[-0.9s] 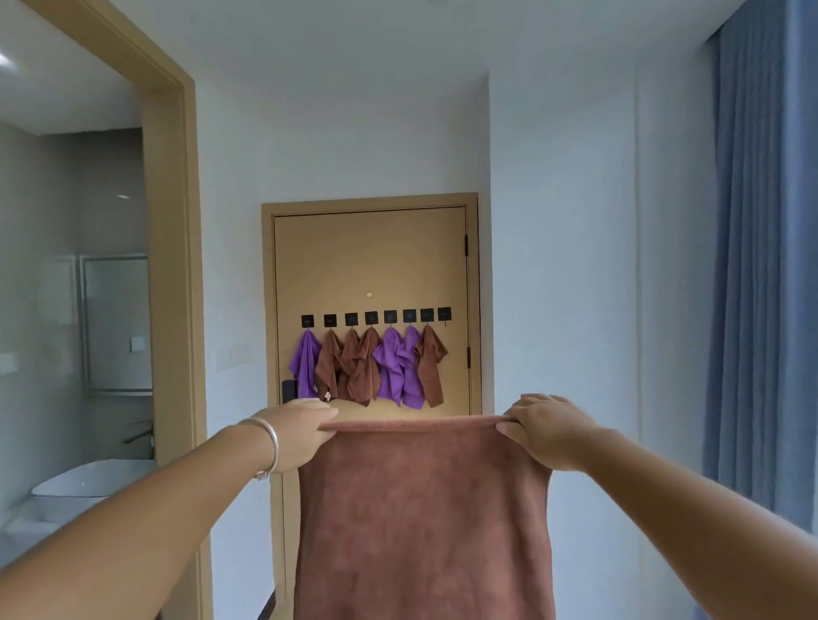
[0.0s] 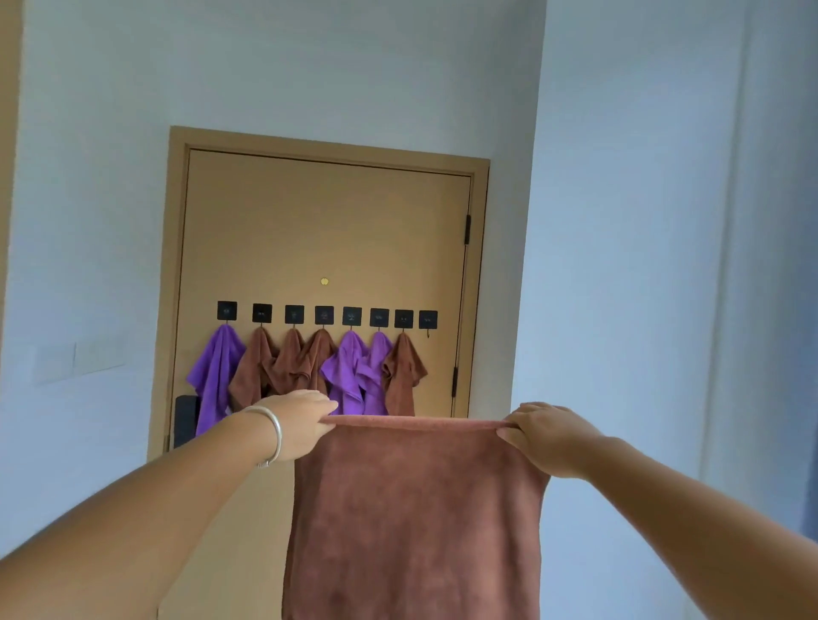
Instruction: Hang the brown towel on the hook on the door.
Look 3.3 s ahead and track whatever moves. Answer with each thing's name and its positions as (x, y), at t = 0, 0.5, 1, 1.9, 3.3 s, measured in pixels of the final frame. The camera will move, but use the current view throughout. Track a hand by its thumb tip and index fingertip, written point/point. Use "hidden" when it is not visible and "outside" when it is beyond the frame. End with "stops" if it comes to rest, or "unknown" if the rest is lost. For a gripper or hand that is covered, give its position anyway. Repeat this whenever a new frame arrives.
brown towel: (414, 518) (419, 434) (421, 393) (422, 372) (430, 374)
left hand: (333, 417)/(323, 426) (355, 376)/(357, 369) (374, 342)/(374, 332) (393, 329)/(406, 327) (418, 370)/(417, 362)
right hand: (498, 423)/(495, 429) (461, 366)/(464, 375) (456, 342)/(461, 349) (449, 326)/(443, 327) (436, 350)/(434, 350)

